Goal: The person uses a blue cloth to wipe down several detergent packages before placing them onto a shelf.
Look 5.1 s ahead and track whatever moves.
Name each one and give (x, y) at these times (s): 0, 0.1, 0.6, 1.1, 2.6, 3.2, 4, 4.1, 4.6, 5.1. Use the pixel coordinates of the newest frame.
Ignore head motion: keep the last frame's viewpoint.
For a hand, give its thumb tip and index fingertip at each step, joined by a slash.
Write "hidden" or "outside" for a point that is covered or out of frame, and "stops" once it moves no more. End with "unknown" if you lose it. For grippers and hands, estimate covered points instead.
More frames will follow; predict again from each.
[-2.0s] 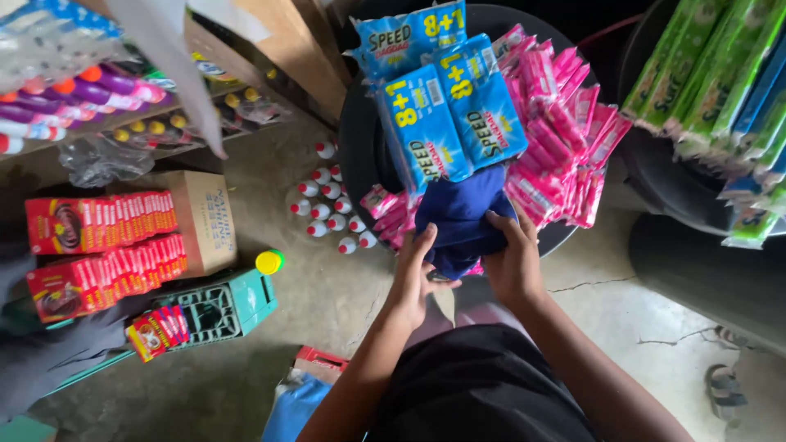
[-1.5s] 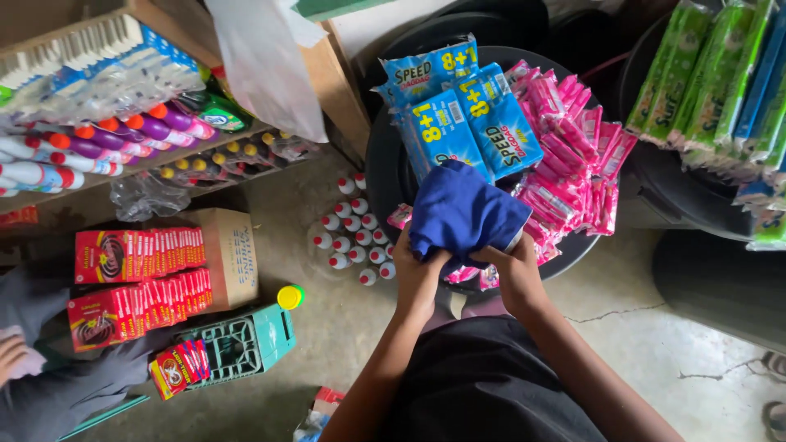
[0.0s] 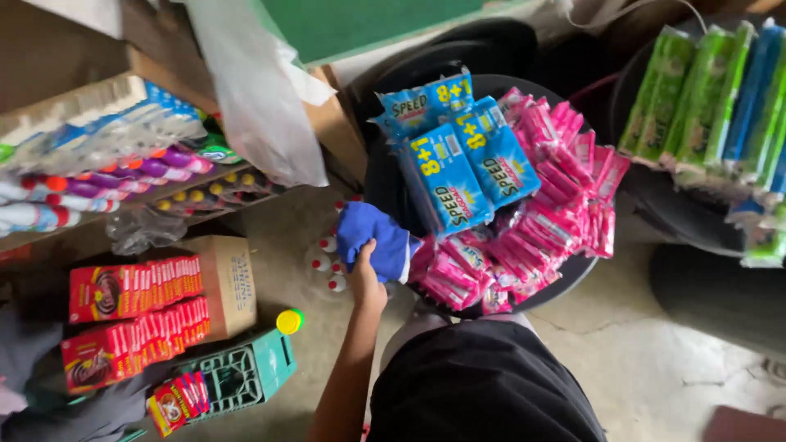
dark blue cloth: (375, 241) (376, 242) (361, 272) (428, 243) (759, 275) outside (664, 303) (563, 252) (496, 235) outside
blue Speed detergent multipack: (446, 179) (446, 179) (446, 179) (440, 182) (696, 221) outside outside outside hidden outside
left hand: (370, 243)/(352, 237) (368, 245)/(351, 238) (351, 279)/(343, 267) (425, 243)/(411, 237) (721, 300)/(764, 251) (733, 239)/outside (667, 323)/(649, 260) (607, 264)/(575, 214) (618, 222)/(577, 173) outside
right hand: (737, 411)/(716, 262) (627, 336)/(619, 228) (429, 200)/(467, 153) (434, 205)/(465, 161) (666, 168)/(596, 166) (726, 154)/(634, 157) outside/(640, 119) (725, 153)/(649, 142) (599, 348)/(763, 165) outside/(693, 118)

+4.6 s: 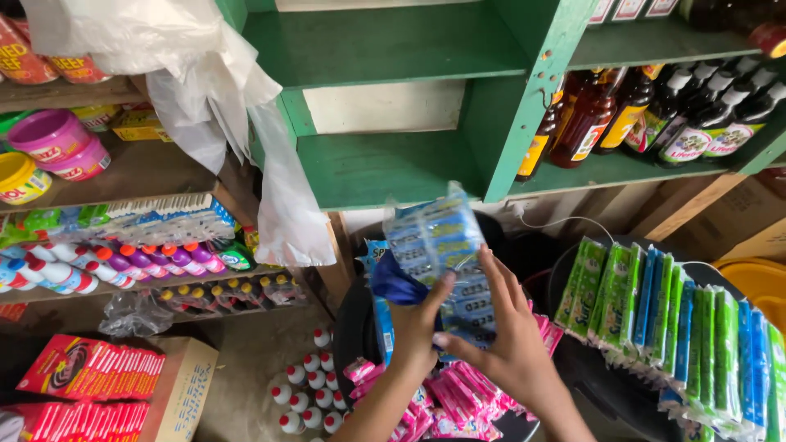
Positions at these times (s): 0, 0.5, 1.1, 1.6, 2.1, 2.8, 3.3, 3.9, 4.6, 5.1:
dark blue cloth: (397, 282) (523, 295) (535, 226) (553, 341) (472, 229) outside outside outside outside outside
blue Speed detergent multipack: (445, 268) (512, 330) (532, 316) (561, 287) (586, 148) outside outside outside outside outside
left hand: (449, 277)/(441, 260) (528, 319)/(529, 258) (533, 228)/(532, 219) (563, 392)/(578, 329) (467, 222)/(451, 186) outside outside outside outside outside
right hand: (438, 342)/(486, 247) (566, 288)/(523, 255) (539, 278)/(525, 258) (594, 258)/(552, 222) (653, 141)/(631, 114) outside outside outside outside outside

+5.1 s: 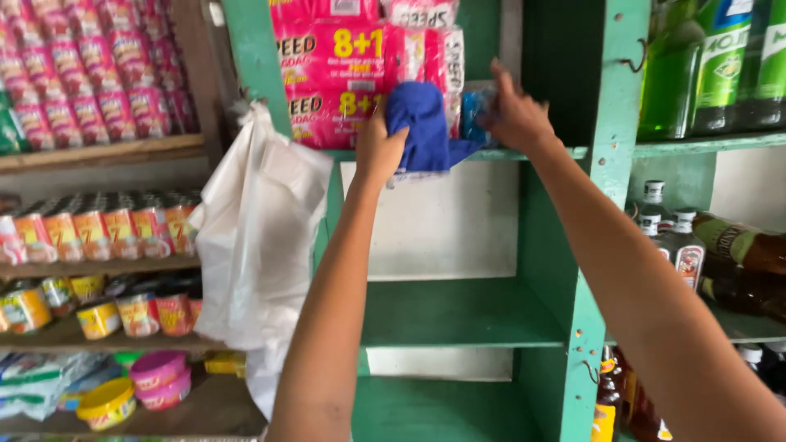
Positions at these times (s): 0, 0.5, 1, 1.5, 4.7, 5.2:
dark blue cloth: (422, 126) (484, 404) outside outside outside outside
left hand: (404, 128)/(385, 94) (470, 391)/(456, 374) outside outside outside outside
right hand: (477, 137)/(494, 78) (500, 439)/(508, 393) outside outside outside unknown

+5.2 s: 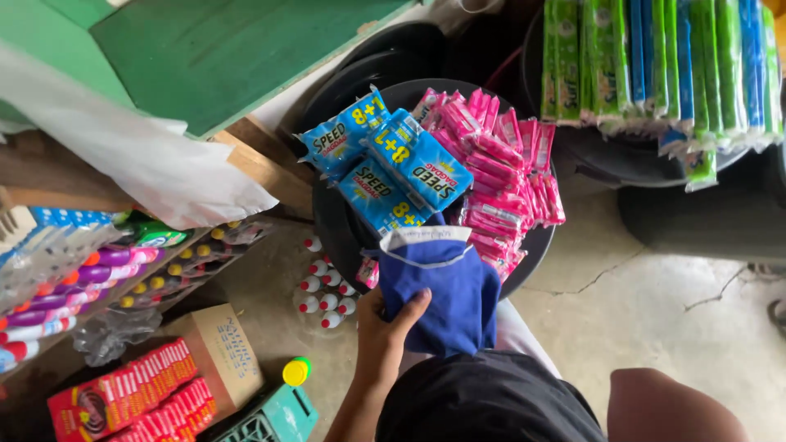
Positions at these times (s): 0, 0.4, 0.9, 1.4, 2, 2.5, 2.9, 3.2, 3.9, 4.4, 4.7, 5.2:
dark blue cloth: (438, 291) (400, 271) (406, 279) (417, 290) (445, 256) (395, 229) (602, 235) (554, 152) (559, 130) (519, 158) (544, 241) (530, 267)
blue Speed detergent multipack: (419, 161) (419, 161) (419, 161) (419, 161) (419, 161) (450, 170) (503, 197) (528, 199) (590, 211) (603, 191) (576, 187) (590, 212)
left hand: (430, 297)/(429, 287) (402, 279)/(384, 258) (389, 283)/(398, 285) (432, 295)/(402, 260) (459, 269)/(437, 240) (401, 233)/(388, 221) (600, 272)/(593, 243) (576, 178)/(563, 149) (583, 140)/(565, 133) (547, 163)/(516, 153) (571, 228)/(533, 212) (587, 266)/(529, 227)

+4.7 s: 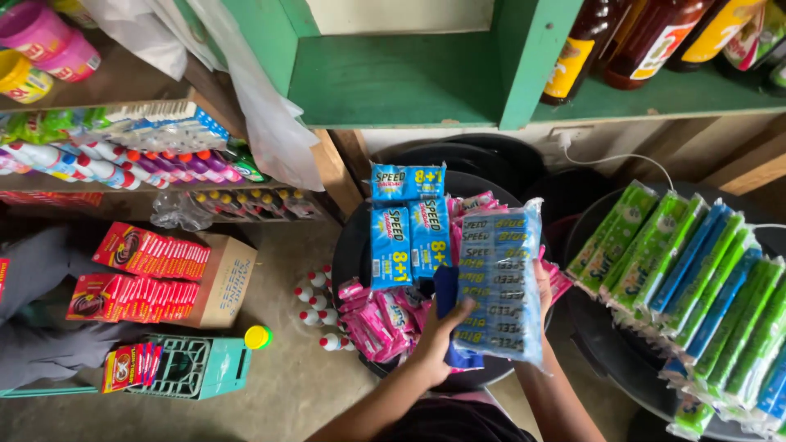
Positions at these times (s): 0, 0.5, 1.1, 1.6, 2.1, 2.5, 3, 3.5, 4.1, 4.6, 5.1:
dark blue cloth: (452, 313) (375, 278) (372, 361) (374, 349) (361, 294) (386, 206) hidden hidden hidden hidden hidden
blue Speed detergent multipack: (499, 285) (416, 248) (416, 267) (332, 259) (461, 242) (428, 69) hidden hidden outside hidden hidden
left hand: (473, 312)/(463, 289) (410, 302)/(390, 251) (372, 371)/(399, 357) (371, 354)/(395, 342) (373, 297)/(377, 239) (403, 173)/(398, 114) unknown
right hand: (535, 264)/(506, 255) (428, 279)/(478, 208) (473, 253)/(444, 221) (409, 248)/(331, 194) (506, 227)/(471, 197) (574, 15)/outside unknown

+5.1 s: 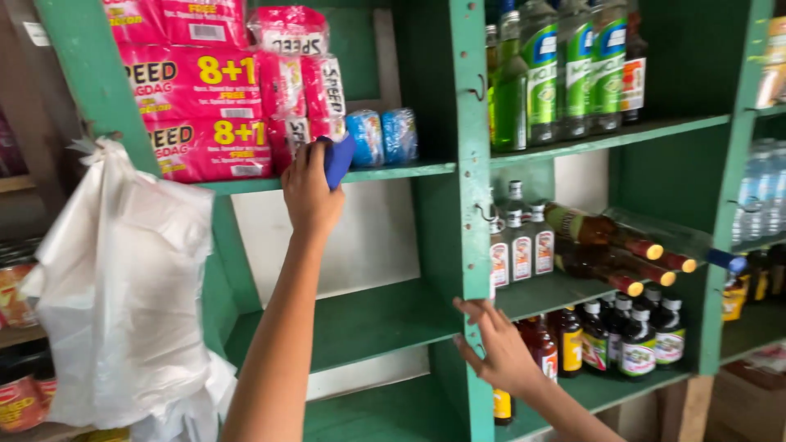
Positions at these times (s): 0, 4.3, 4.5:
dark blue cloth: (336, 160) hidden outside
right hand: (458, 342)/(458, 301) outside outside

